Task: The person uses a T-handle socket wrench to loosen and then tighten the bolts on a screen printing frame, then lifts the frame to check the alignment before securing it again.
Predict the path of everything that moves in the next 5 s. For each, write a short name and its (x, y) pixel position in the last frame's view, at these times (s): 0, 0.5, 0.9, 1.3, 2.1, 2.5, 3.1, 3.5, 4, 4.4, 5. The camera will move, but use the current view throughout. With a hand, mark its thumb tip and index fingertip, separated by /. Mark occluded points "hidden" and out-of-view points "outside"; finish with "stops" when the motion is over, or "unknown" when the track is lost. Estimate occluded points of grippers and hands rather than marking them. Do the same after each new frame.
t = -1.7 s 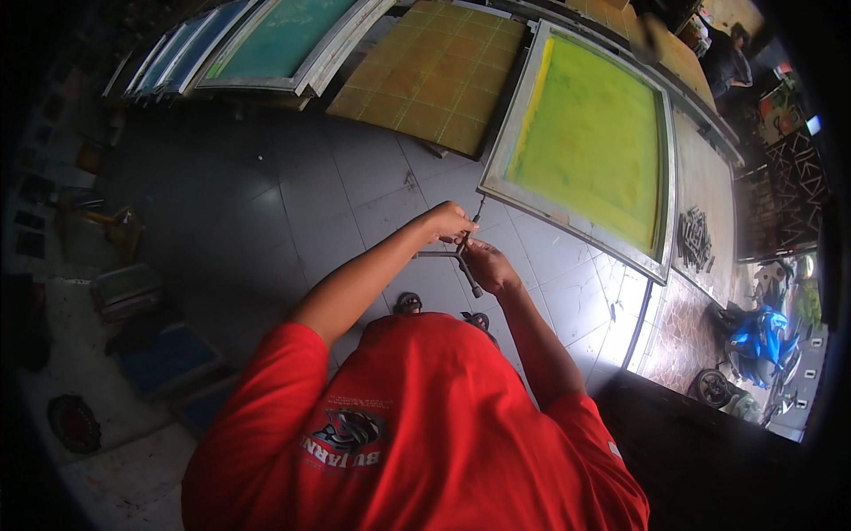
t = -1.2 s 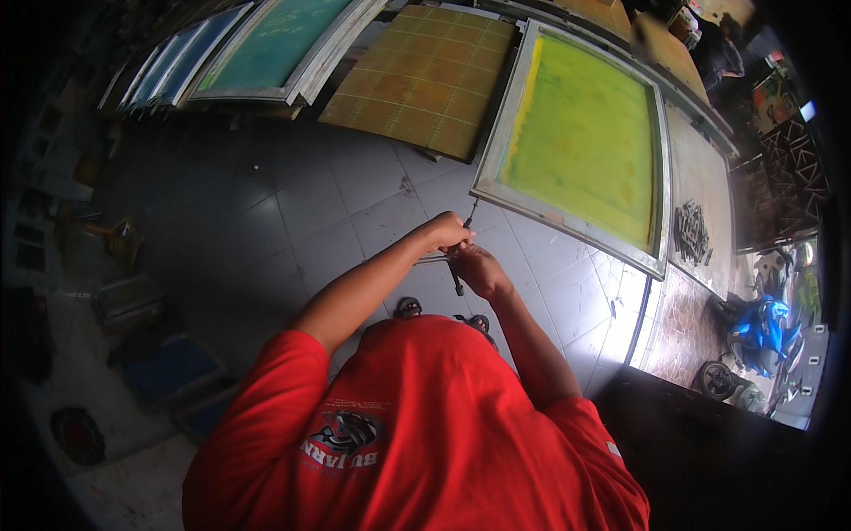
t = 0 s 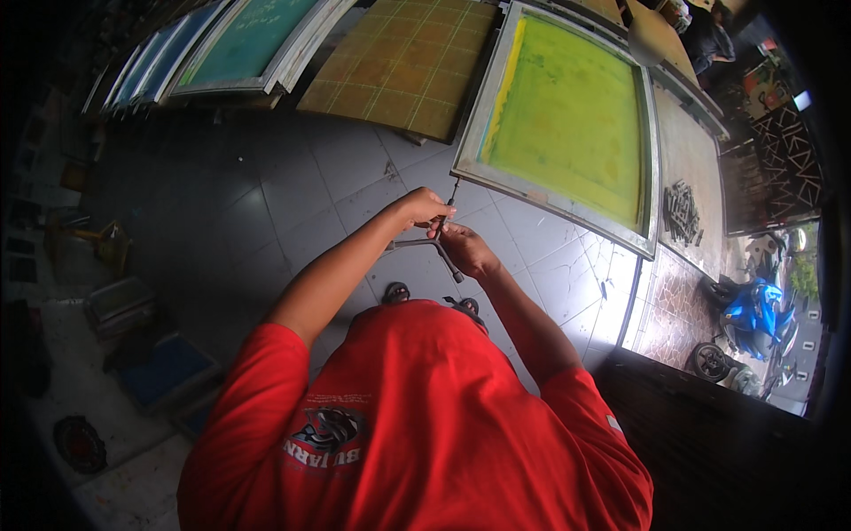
Y-shaped socket wrench: (436, 242) (440, 242) (440, 243) (439, 242) (444, 243) (444, 245) (438, 242) (437, 242) (444, 245) (441, 247) (327, 289)
left hand: (455, 210)/(448, 221) (459, 216)/(443, 216) (456, 213)/(451, 220) (458, 209)/(448, 216) (459, 215)/(452, 222) (458, 214)/(457, 222) (456, 215)/(454, 222) (457, 217)/(446, 222) (449, 206)/(458, 218) (453, 218)/(457, 228) (336, 270)/(339, 279)
right hand: (445, 226)/(435, 231) (443, 224)/(441, 233) (449, 227)/(438, 231) (445, 225)/(440, 232) (449, 230)/(440, 236) (445, 230)/(440, 239) (443, 226)/(437, 232) (440, 224)/(443, 232) (462, 199)/(447, 202) stops

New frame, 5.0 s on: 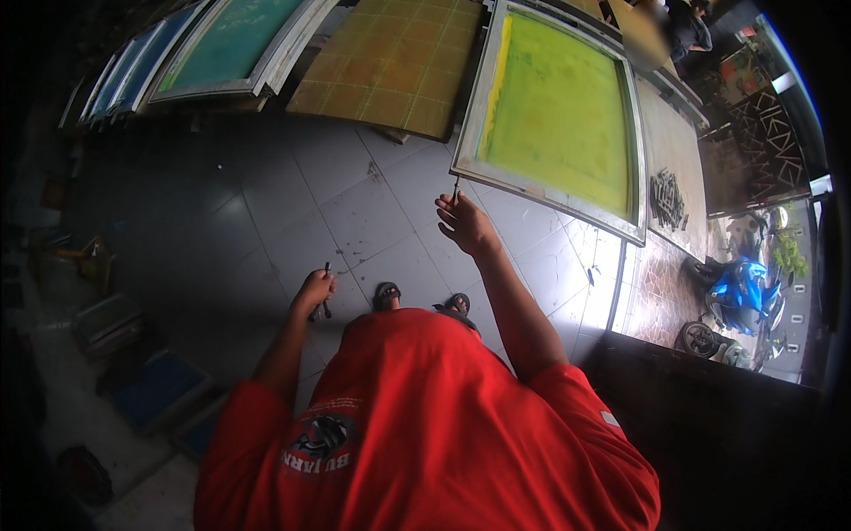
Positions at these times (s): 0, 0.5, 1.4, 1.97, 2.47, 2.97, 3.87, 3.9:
Y-shaped socket wrench: (323, 295) (301, 358) (299, 331) (304, 312) (315, 306) (377, 300) (419, 294) (419, 293)
long metal bolt: (456, 189) (457, 186) (459, 188) (468, 230) (693, 248) (685, 225) stops
small metal spanner: hidden (312, 312) (312, 296) (313, 286) hidden hidden hidden hidden
left hand: (332, 275)/(335, 284) (312, 344)/(315, 347) (309, 322)/(309, 326) (314, 304)/(311, 308) (327, 292)/(322, 292) (376, 280)/(376, 288) (414, 299)/(415, 307) (415, 299)/(416, 307)
right hand: (455, 194)/(446, 200) (460, 194)/(454, 197) (460, 194)/(451, 198) (468, 238)/(464, 240) (685, 252)/(682, 254) (670, 191)/(671, 195) (662, 187)/(664, 185) (662, 187)/(663, 184)

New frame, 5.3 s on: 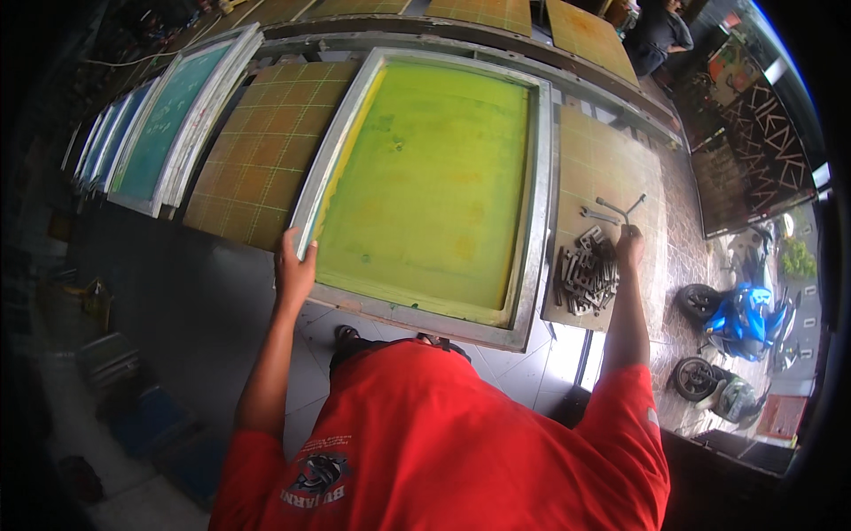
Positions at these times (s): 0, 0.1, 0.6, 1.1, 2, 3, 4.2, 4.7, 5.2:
lime-green screen printing frame: (428, 186) (422, 188) (422, 185) (277, 169) (160, 134) (166, 113) stops
left hand: (320, 244)/(305, 228) (299, 245)/(282, 236) (311, 250)/(291, 248) (169, 256)/(164, 255) (114, 182)/(114, 185) (112, 175)/(125, 174) (276, 297)/(274, 291) (383, 345)/(386, 338) (281, 420)/(283, 406)
right hand: (626, 226)/(627, 228) (621, 225)/(629, 226) (522, 274)/(556, 253) (399, 279)/(434, 252) (184, 165)/(198, 138) (184, 166)/(201, 152) (275, 466)/(278, 463) outside outside

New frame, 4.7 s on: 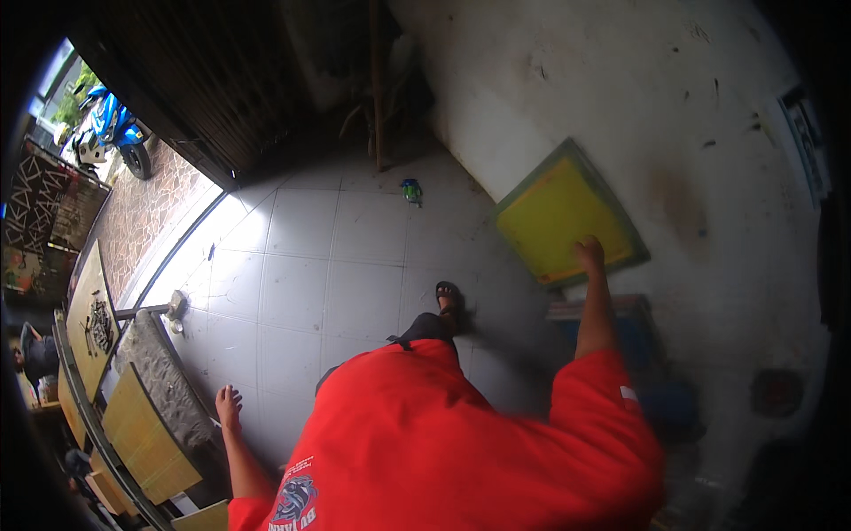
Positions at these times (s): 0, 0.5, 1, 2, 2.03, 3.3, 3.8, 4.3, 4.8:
yellow screen frame with orange stains: (568, 219) (561, 229) (506, 208) (132, 177) (118, 190) (155, 432) (150, 428) stops
left hand: (230, 386)/(233, 386) (340, 413)/(338, 417) (375, 385)/(370, 386) (193, 281)/(168, 293) (188, 285)/(169, 298) (191, 492)/(212, 492) (191, 487)/(212, 492) (217, 480)/(217, 492) (348, 397)/(359, 393)
right hand: (576, 245)/(586, 240) (599, 211)/(614, 208) (509, 190)/(506, 187) (96, 58)/(86, 41) unknown

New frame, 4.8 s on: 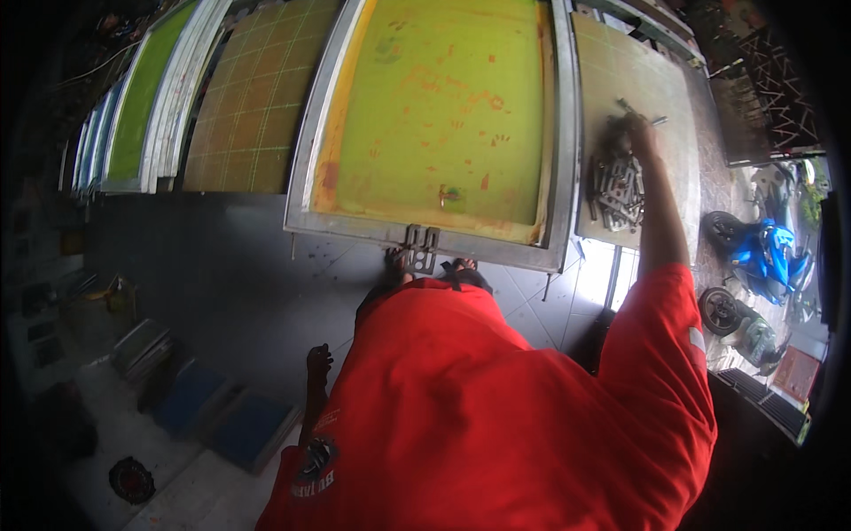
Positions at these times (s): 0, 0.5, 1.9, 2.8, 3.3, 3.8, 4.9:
small metal spanner: (632, 120) (632, 111) (413, 304) (435, 267) (431, 233) (413, 269) (466, 231)
left hand: (330, 344)/(329, 347) (343, 340)/(344, 338) (418, 282)/(415, 287) (372, 243)/(370, 218) stops
right hand: (630, 126)/(630, 121) (634, 116)/(636, 107) (422, 320)/(432, 301) (437, 280)/(451, 259) (479, 226)/(458, 215) (416, 291)/(427, 265) (463, 254)/(476, 257)

